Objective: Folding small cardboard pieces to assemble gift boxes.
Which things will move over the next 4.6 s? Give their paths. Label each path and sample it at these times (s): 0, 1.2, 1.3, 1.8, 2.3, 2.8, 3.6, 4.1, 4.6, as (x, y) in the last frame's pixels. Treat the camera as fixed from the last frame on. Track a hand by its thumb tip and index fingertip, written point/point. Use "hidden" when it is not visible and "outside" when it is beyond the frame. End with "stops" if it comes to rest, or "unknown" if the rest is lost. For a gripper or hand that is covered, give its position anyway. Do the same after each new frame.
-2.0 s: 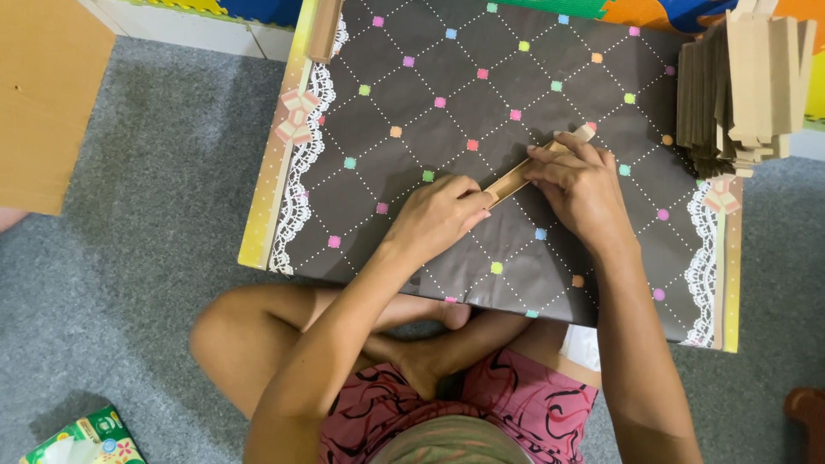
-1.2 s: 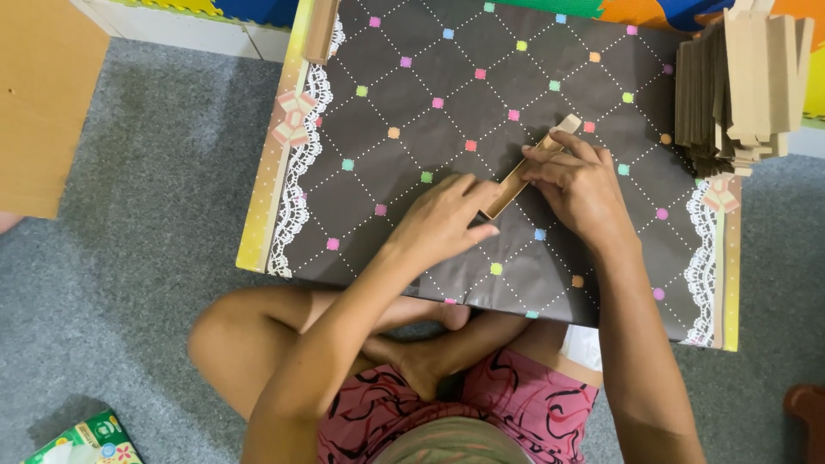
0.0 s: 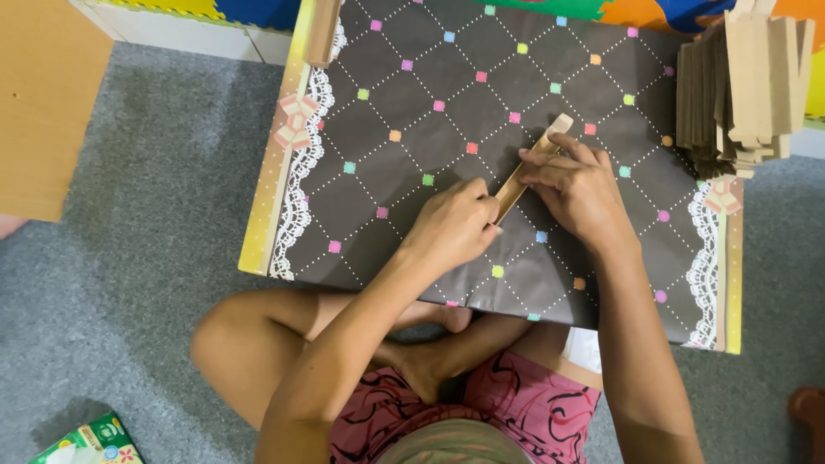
narrow brown cardboard box tray: (527, 173) (500, 178) (501, 180) (510, 170) (516, 171) (521, 170) stops
left hand: (494, 226)/(483, 223) (513, 192)/(519, 192) (515, 193)/(520, 194) (513, 194)/(519, 197) (520, 229)/(519, 218) (512, 231)/(511, 219) (514, 225)/(512, 218) (510, 226)/(512, 214) (506, 222)/(525, 192)
right hand: (532, 186)/(524, 181) (530, 206)/(534, 199) (534, 209)/(535, 198) (536, 203)/(539, 192) (531, 214)/(523, 203) (529, 230)/(526, 204) (538, 253)/(534, 224) (528, 226)/(529, 215) (531, 223)/(538, 209)

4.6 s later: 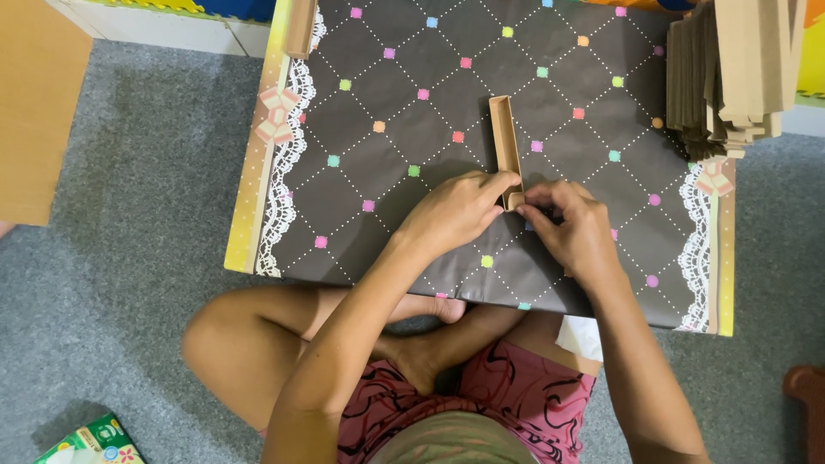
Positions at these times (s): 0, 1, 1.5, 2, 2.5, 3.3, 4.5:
narrow brown cardboard box tray: (507, 152) (505, 149) (505, 151) (503, 154) (489, 161) (484, 184) (490, 158)
left hand: (495, 212)/(514, 181) (497, 211)/(518, 175) (495, 211)/(519, 173) (502, 211)/(522, 171) (510, 184)/(544, 161) (516, 190)/(517, 177) (496, 181)/(501, 180)
right hand: (521, 212)/(527, 197) (518, 212)/(516, 206) (515, 217)/(517, 211) (517, 220)/(528, 196) (525, 204)/(542, 186) (525, 190)/(528, 177) (527, 208)/(521, 198)

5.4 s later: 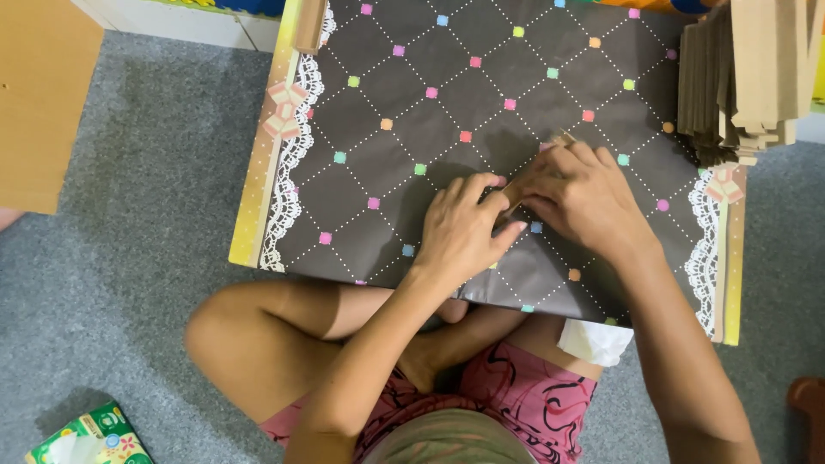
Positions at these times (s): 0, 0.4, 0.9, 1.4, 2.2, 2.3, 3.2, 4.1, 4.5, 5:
narrow brown cardboard box tray: (522, 184) (507, 204) (507, 202) (510, 200) (506, 196) (505, 196) (508, 183) (522, 203) stops
left hand: (516, 224)/(501, 210) (493, 215)/(492, 213) (503, 216)/(507, 210) (510, 213)/(513, 209) (512, 209)/(515, 207) (509, 207)/(509, 207) (506, 213)/(509, 190) (504, 213)/(507, 211) (515, 213)/(516, 208) (511, 207)/(515, 202)
right hand: (528, 200)/(531, 192) (517, 216)/(519, 208) (521, 218)/(528, 213) (527, 223)/(535, 216) (535, 228)/(545, 214) (549, 219)/(555, 200) (555, 201)/(534, 195) (536, 217)/(537, 210) (536, 215)/(540, 209) (544, 220)/(551, 210)

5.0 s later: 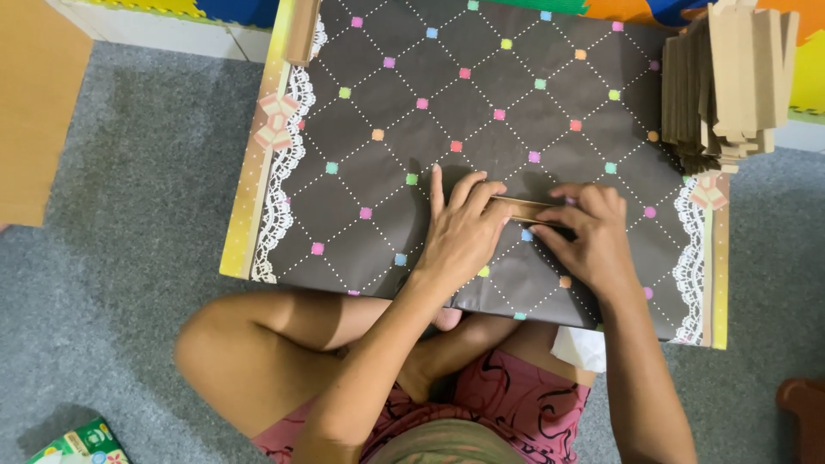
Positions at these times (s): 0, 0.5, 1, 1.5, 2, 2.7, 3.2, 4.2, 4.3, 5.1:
narrow brown cardboard box tray: (516, 209) (517, 207) (513, 208) (514, 209) (508, 206) (510, 207) (508, 208) (508, 204) (508, 205) (492, 218)
left hand: (502, 217)/(506, 212) (500, 213)/(500, 213) (500, 215)/(509, 214) (503, 218)/(514, 204) (463, 213)/(468, 178) (461, 212)/(464, 172) (474, 213)/(472, 200) (486, 195)/(478, 200) (498, 197)/(492, 202) (505, 197)/(499, 193)
right hand: (535, 229)/(541, 219) (546, 233)/(554, 221) (540, 232)/(543, 225) (523, 225)/(523, 199) (522, 223)/(529, 199) (506, 220)/(505, 211) (507, 221)/(510, 213) (529, 207)/(530, 198) (522, 207)/(524, 199) (546, 176)/(548, 172)

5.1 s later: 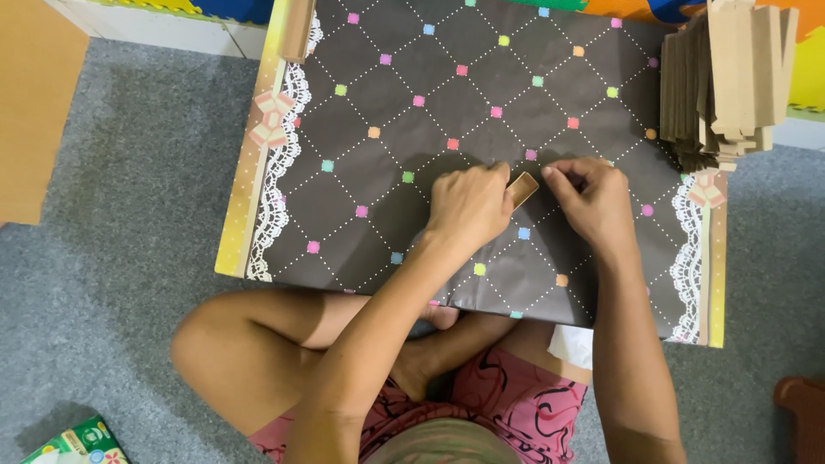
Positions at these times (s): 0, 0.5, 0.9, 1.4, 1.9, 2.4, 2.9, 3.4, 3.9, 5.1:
narrow brown cardboard box tray: (490, 217) (504, 228) (507, 229) (522, 230) (551, 220) (552, 206) (519, 195) (526, 192) (525, 192) (533, 192)
left hand: (503, 196)/(497, 191) (513, 194)/(522, 185) (512, 196)/(523, 179) (511, 186)/(515, 180) (498, 183)/(507, 188) (495, 204)/(505, 177) (493, 204)/(493, 200) (492, 199)/(490, 201) (487, 198)/(484, 201) (476, 195)/(472, 201)
right hand: (544, 175)/(547, 170) (538, 184)/(538, 176) (532, 178)/(532, 171) (536, 179)/(531, 166) (519, 208)/(526, 184) (512, 209)/(516, 186) (528, 206)/(528, 199) (538, 211)/(543, 197) (546, 207)/(551, 201) (590, 195)/(599, 177)

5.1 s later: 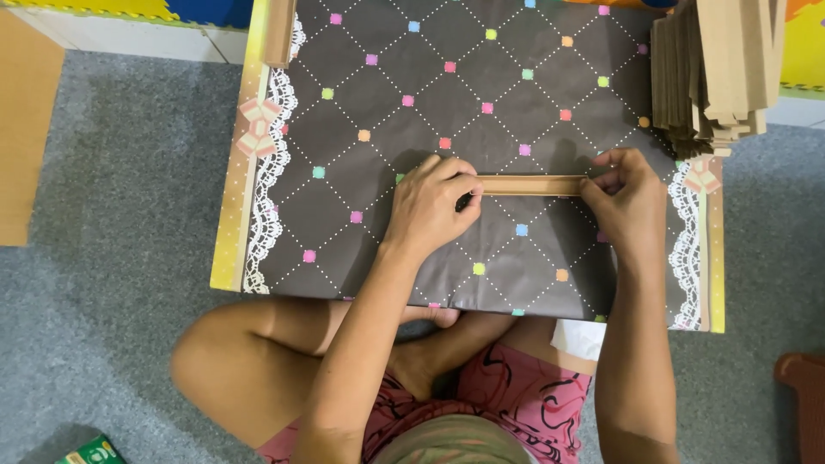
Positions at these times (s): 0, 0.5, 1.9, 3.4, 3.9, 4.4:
narrow brown cardboard box tray: (530, 186) (520, 184) (309, 24) (304, 13) stops
left hand: (472, 192)/(468, 198) (473, 193)/(470, 197) (324, 67)/(313, 60) (329, 68)/(249, 17) (302, 84)/(238, 20) (295, 92)/(245, 37)
right hand: (587, 185)/(596, 167) (538, 179)/(537, 170) (541, 166)/(543, 152) (535, 170)/(535, 156) stops

